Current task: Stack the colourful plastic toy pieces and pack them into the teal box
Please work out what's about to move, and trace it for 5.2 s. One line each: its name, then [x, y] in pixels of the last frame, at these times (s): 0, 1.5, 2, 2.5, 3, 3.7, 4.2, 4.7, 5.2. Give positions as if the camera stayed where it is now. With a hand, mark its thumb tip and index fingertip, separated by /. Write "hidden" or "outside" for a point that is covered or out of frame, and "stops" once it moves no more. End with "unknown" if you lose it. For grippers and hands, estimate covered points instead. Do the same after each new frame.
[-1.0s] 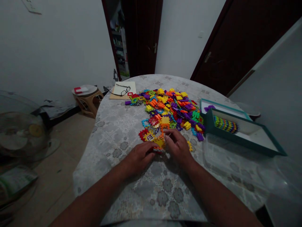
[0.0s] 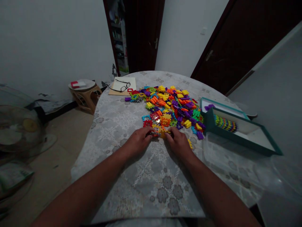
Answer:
stack of orange, yellow and white toy pieces: [159, 133] [154, 140] [155, 138] stops
left hand: [152, 136]/[157, 134] [148, 140]/[153, 136] [148, 141]/[155, 135] [151, 140]/[155, 132] [150, 139]/[155, 132] [150, 140]/[154, 134] [150, 139]/[153, 136] [150, 140]/[153, 134] [150, 142]/[154, 136]
right hand: [166, 133]/[167, 134] [158, 151]/[153, 138] [157, 143]/[153, 138] [157, 143]/[152, 138] [160, 142]/[153, 135] [164, 134]/[160, 128] [161, 139]/[159, 134] [162, 140]/[158, 137] [166, 133]/[163, 131]

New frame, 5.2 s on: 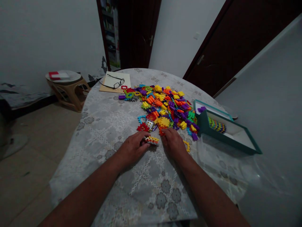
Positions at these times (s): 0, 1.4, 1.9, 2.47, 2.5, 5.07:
left hand: [147, 145]/[151, 138] [148, 143]/[151, 134] [150, 140]/[150, 132] [149, 141]/[148, 133] [149, 141]/[149, 133] [148, 144]/[151, 142]
right hand: [163, 134]/[159, 132] [161, 146]/[156, 137] [152, 143]/[152, 135] [152, 145]/[153, 138] [152, 145]/[154, 138] unknown

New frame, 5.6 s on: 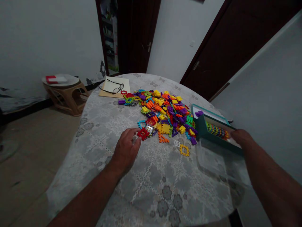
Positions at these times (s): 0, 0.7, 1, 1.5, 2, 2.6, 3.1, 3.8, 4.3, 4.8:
stack of red, green and yellow toy pieces: [143, 134] [155, 132] [155, 133] [156, 136] [155, 139] stops
left hand: [139, 137]/[142, 130] [152, 137]/[156, 126] [152, 139]/[156, 125] [151, 140]/[159, 130] [148, 141]/[157, 131] [149, 141]/[154, 135] [149, 140]/[151, 139] [150, 141]/[150, 142] stops
right hand: [229, 120]/[233, 127] [162, 138]/[159, 129] [164, 136]/[162, 130] [166, 141]/[163, 136] [161, 144]/[157, 141] [157, 144]/[155, 141] [160, 145]/[153, 141] [159, 140]/[158, 131] [161, 142]/[156, 139] [162, 140]/[156, 136]

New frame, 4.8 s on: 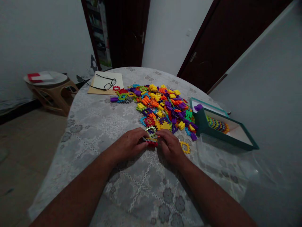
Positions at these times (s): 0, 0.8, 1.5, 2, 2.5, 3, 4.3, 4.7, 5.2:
left hand: [147, 144]/[149, 142] [148, 144]/[149, 143] [148, 144]/[149, 143] [148, 144]/[149, 142] [148, 143]/[150, 140] [148, 145]/[152, 140] [145, 143]/[152, 132] [146, 143]/[153, 135] [146, 142]/[153, 132]
right hand: [160, 139]/[153, 135] [158, 142]/[153, 139] [158, 140]/[156, 133] [158, 140]/[158, 133] [159, 140]/[157, 138] [160, 144]/[155, 141] [157, 141]/[154, 132] [155, 144]/[153, 133] [154, 144]/[152, 131]

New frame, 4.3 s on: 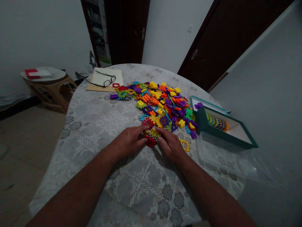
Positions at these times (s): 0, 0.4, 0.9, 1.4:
right hand: [157, 139]/[153, 129] [154, 142]/[153, 130] [154, 142]/[152, 129] [150, 142]/[149, 131]

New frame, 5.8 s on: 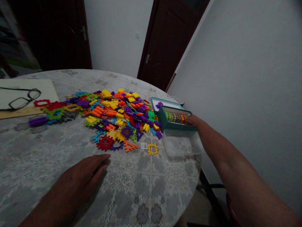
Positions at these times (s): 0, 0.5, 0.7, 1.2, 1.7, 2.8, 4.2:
red square toy piece: [105, 143] [105, 143] [105, 143] [105, 143] [107, 143] [127, 137] [171, 115]
left hand: [106, 167]/[109, 160] [107, 166]/[109, 159] [107, 165]/[109, 159] [95, 156]/[99, 147] [106, 151]/[106, 137] [126, 133]/[124, 131] [134, 145]/[128, 145]
right hand: [181, 117]/[183, 117] [192, 110]/[191, 109] [182, 108]/[178, 106] [129, 153]/[129, 148] [130, 150]/[129, 147] [126, 150]/[127, 146] [173, 115]/[171, 116]

